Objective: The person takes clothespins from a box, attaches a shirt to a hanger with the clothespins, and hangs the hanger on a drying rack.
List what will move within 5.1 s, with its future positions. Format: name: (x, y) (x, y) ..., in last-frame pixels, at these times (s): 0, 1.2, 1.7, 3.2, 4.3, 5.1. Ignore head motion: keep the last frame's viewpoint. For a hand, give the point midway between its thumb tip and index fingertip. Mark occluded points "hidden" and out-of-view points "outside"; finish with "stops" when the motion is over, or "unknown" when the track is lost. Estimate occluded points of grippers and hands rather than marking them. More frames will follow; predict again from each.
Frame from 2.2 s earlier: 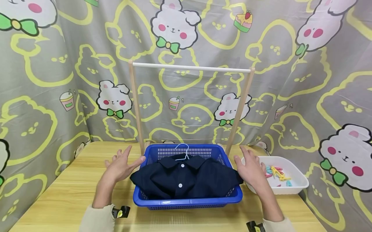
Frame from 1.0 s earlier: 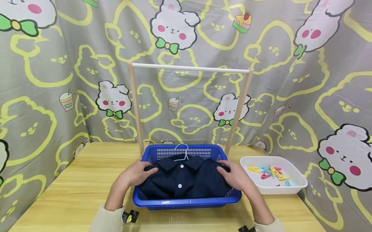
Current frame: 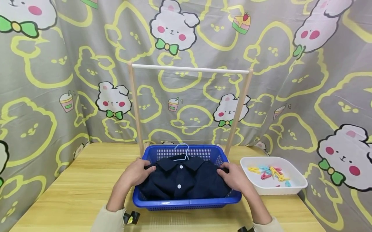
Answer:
navy shirt on light blue hanger: (184, 179) (183, 173) (182, 169) (185, 170) (187, 168) (190, 168)
left hand: (153, 170) (151, 159) (150, 149) (151, 151) (154, 150) (151, 145)
right hand: (220, 172) (224, 162) (225, 156) (230, 154) (234, 153) (242, 149)

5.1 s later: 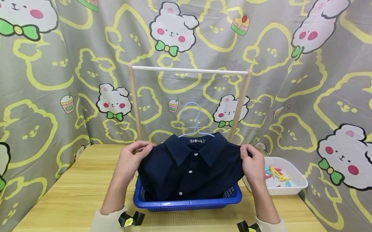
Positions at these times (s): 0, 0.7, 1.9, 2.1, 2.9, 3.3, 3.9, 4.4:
left hand: (152, 146) (156, 150) (155, 155) (155, 159) (152, 158) (147, 157) stops
right hand: (242, 149) (247, 150) (249, 149) (248, 148) (247, 146) (260, 147) (265, 152) (271, 151)

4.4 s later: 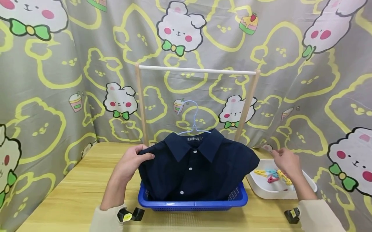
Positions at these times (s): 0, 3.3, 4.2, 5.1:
yellow clothespin: (282, 175) (269, 155) (254, 134) (223, 123)
right hand: (279, 153) (278, 164) (259, 136) (228, 124)

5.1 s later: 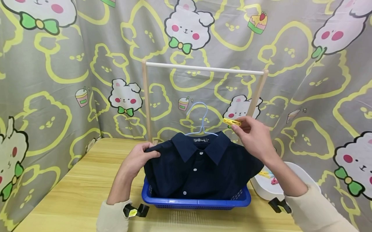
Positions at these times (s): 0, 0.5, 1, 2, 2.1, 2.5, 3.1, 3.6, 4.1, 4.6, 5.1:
yellow clothespin: (232, 122) (212, 126) (198, 131) (177, 143) (176, 143) (177, 144) (175, 142) (173, 141) stops
right hand: (235, 124) (216, 128) (202, 133) (178, 147) (177, 148) (179, 149) (179, 147) (179, 145) (177, 144) (174, 143) (167, 137)

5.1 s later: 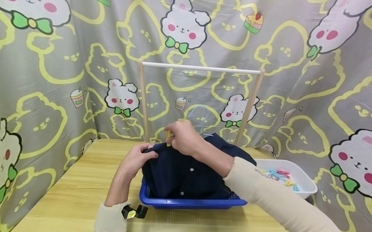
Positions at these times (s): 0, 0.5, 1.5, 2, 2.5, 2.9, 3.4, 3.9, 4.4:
right hand: (164, 137) (163, 136) (162, 136) (167, 132) (183, 128) (198, 127) (220, 127) (240, 130) (258, 142)

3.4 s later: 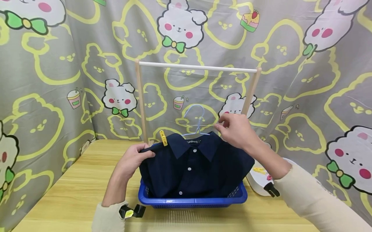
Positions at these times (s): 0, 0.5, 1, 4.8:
right hand: (217, 126) (237, 129) (256, 140) unknown

